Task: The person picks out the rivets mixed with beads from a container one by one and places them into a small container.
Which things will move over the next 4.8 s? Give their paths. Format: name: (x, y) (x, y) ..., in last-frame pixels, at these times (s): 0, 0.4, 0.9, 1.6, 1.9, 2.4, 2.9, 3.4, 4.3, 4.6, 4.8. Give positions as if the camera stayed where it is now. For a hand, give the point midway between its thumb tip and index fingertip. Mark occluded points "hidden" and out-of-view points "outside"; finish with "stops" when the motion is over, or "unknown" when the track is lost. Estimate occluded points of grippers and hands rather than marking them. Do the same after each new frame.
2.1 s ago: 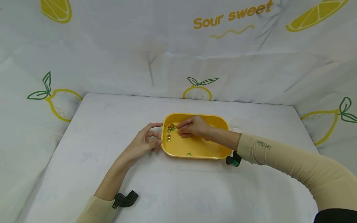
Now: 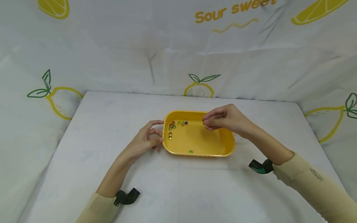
small metal rivet: (204, 122) (209, 121) (219, 118) (240, 117) (244, 117) (246, 124) (245, 127) (245, 127) (244, 127) (238, 128) (238, 128)
right hand: (210, 122) (215, 121) (226, 118) (247, 118) (251, 119) (255, 124) stops

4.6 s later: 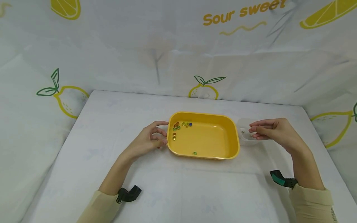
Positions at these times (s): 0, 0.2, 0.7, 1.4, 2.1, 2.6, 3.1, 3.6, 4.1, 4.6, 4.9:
right hand: (258, 128) (258, 128) (255, 123) (239, 121) (222, 118) (212, 119) (203, 120) (196, 124) (192, 126) stops

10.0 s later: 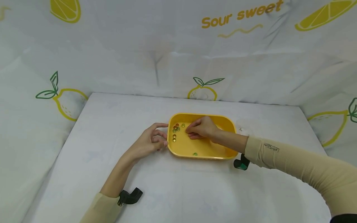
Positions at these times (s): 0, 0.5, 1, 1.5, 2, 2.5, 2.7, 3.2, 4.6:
small metal rivet: hidden hidden hidden (187, 134) (191, 126) (199, 123) (203, 123) (217, 121) (255, 121)
right hand: (191, 131) (190, 134) (191, 135) (191, 133) (196, 126) (204, 123) (208, 124) (222, 121) (262, 124)

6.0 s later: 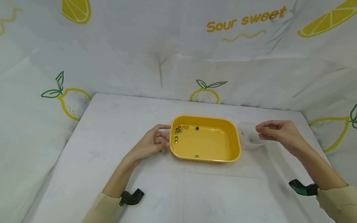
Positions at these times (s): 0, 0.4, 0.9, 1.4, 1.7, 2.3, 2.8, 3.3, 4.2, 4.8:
right hand: (262, 129) (262, 128) (260, 126) (252, 121) (238, 118) (217, 119) (204, 121) (194, 123) (184, 131) (183, 133)

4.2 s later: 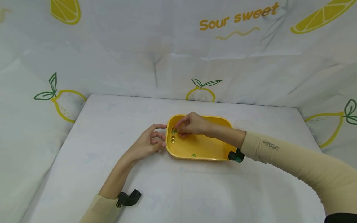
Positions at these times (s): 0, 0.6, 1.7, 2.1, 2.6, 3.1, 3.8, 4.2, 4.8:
small metal rivet: hidden hidden hidden hidden hidden hidden hidden (172, 132) (178, 126)

